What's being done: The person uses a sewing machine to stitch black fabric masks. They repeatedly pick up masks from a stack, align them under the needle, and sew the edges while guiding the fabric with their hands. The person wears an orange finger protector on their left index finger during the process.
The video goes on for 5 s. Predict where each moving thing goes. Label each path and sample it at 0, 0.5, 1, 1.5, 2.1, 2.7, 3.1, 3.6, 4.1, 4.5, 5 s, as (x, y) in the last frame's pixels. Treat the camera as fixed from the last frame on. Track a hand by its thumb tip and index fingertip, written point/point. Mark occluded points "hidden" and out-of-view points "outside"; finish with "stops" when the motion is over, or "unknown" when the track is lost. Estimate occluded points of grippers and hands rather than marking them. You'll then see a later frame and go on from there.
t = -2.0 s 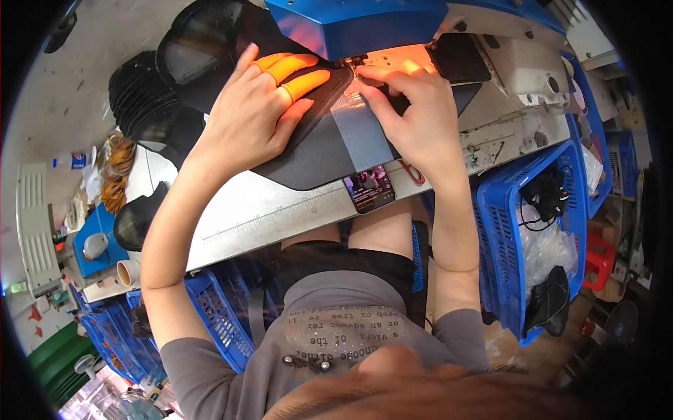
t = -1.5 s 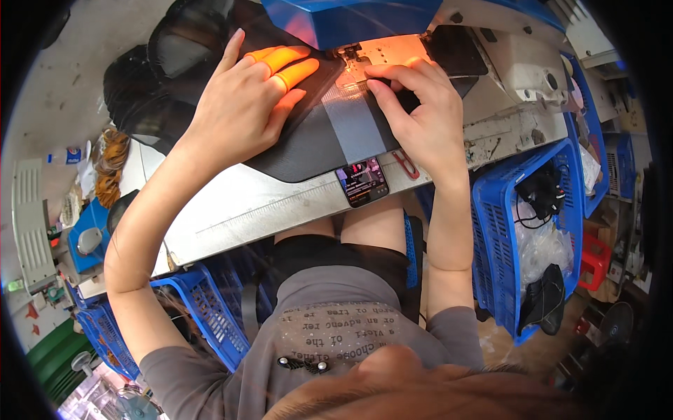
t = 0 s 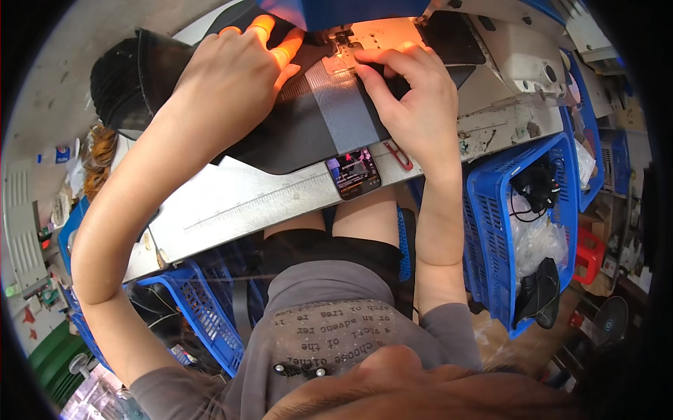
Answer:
black fabric piece: (205, 76) (225, 116) (213, 122) (196, 161) (136, 169) (103, 221) (119, 218) stops
black fabric piece: (136, 115) (136, 115) (136, 115) (136, 115) (136, 115) (136, 115) (136, 115) (132, 114) (220, 78) (217, 75) (216, 67)
left hand: (280, 71)/(274, 49) (307, 81)/(288, 87) (289, 114)/(277, 79) (253, 178)/(256, 131) (138, 166)/(141, 153) (139, 204)/(122, 195) (192, 164)/(177, 144) (172, 107)/(163, 104) (299, 117)/(318, 95) (303, 104)/(314, 70) (295, 95)/(309, 60)
right hand: (363, 71)/(364, 59) (361, 70)/(364, 59) (362, 67)/(365, 58) (364, 67)/(368, 58) (374, 65)/(374, 52) (373, 65)/(372, 53) (373, 63)/(373, 53) (363, 65)/(369, 63) (344, 87)/(349, 81) (338, 72)/(351, 56) (337, 67)/(348, 52)

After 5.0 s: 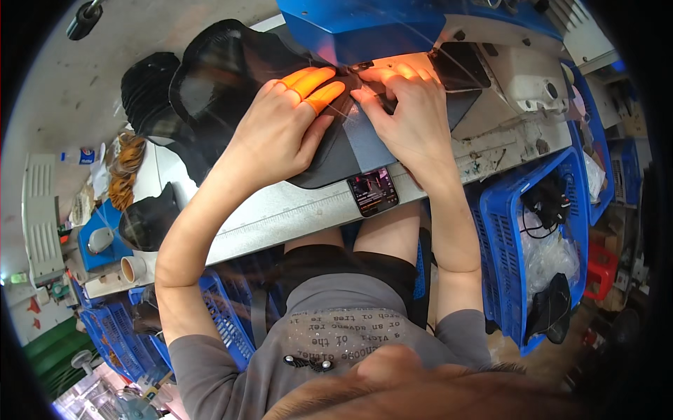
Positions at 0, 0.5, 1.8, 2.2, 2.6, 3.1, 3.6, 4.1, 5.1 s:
left hand: (322, 119)/(334, 87) (319, 111)/(334, 80) (319, 110)/(326, 78) stops
right hand: (358, 93)/(368, 80) (369, 93)/(374, 78) (395, 92)/(399, 85) (393, 91)/(398, 85) (393, 91)/(397, 81) (393, 91)/(396, 80) (392, 91)/(397, 81) (392, 91)/(395, 80) (405, 83)/(394, 79)

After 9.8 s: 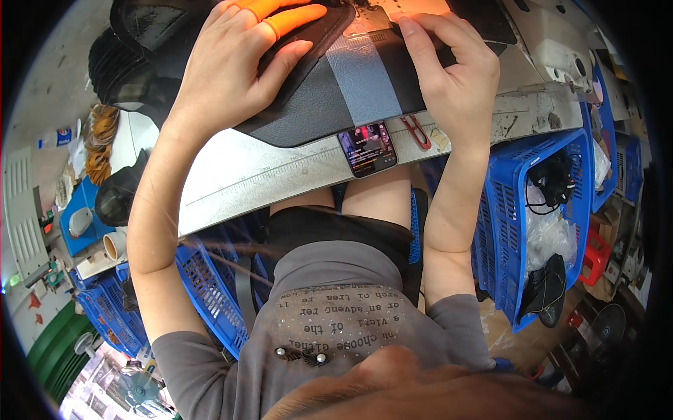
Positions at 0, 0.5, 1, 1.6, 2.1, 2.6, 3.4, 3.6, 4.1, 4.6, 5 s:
black fabric piece: (210, 34) (211, 33) (210, 34) (215, 25) (219, 21) (219, 56) (228, 37) (206, 26) (211, 74) (211, 87) (201, 132)
left hand: (302, 45)/(309, 9) (300, 45)/(305, 12) (301, 47)/(312, 10) (302, 49)/(314, 19) (299, 47)/(313, 17) (312, 46)/(312, 17) (294, 43)/(308, 16) (288, 39)/(298, 7) (308, 39)/(296, 10) (305, 31)/(283, 13) (309, 140)/(280, 83)
right hand: (405, 25)/(404, 17) (404, 26)/(403, 17) (403, 26)/(403, 20) (398, 29)/(404, 30) (398, 30)/(404, 30) (397, 28)/(403, 28) (396, 29)/(400, 31) (396, 30)/(399, 31) (394, 29)/(399, 30) stops

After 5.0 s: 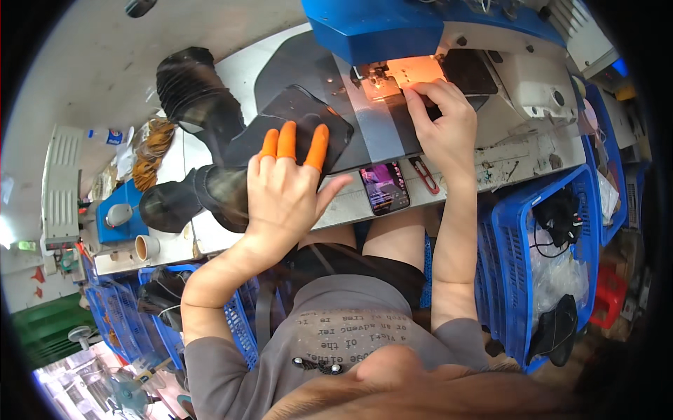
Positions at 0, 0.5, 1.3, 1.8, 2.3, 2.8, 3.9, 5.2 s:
black fabric piece: (263, 155) (138, 181) (168, 204) stops
black fabric piece: (207, 113) (207, 113) (214, 115) (266, 90) (286, 89) (283, 76) (288, 106) (272, 120)
left hand: (339, 176)/(322, 130) (167, 187)/(150, 167) (243, 139)/(241, 132) (322, 112)/(314, 94) (347, 124)/(353, 98) (344, 111)/(352, 90) (350, 107)/(353, 84) (346, 97)/(335, 71)
right hand: (408, 93)/(411, 92) (416, 93)/(420, 89) (412, 91)/(415, 90) (372, 113)/(376, 112) (375, 104)/(380, 97) (375, 91)/(379, 85) (398, 102)/(401, 99) (394, 102)/(398, 99)

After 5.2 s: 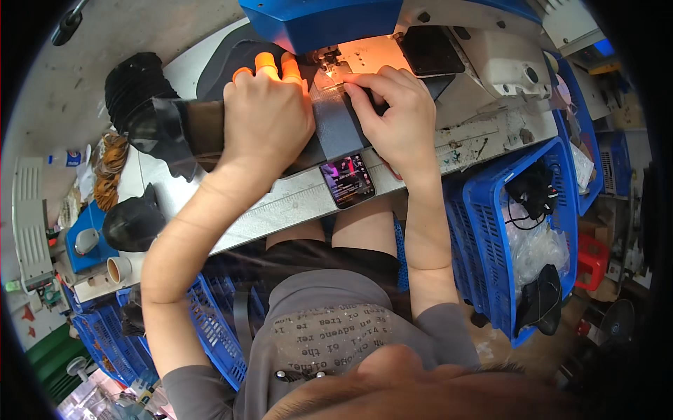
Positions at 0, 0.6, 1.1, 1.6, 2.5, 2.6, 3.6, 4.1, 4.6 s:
black fabric piece: (216, 126) (212, 138) (107, 205) (121, 226) stops
black fabric piece: (150, 139) (150, 139) (150, 139) (150, 139) (215, 88) (215, 87) (227, 71) (218, 111) (233, 104)
left hand: (296, 88)/(284, 61) (290, 108)/(266, 80) (150, 189)/(141, 171) (206, 169)/(196, 147) (298, 120)/(309, 92) (299, 119)/(307, 91) (286, 97)/(291, 70) (299, 99)/(289, 76) (292, 103)/(297, 77)
right hand: (350, 89)/(354, 86) (356, 86)/(360, 85) (362, 85)/(365, 82) (365, 82)/(365, 78) (332, 93)/(340, 81) (332, 91)/(340, 79) (364, 91)/(364, 84) (363, 92)/(361, 85) (359, 93)/(359, 87)

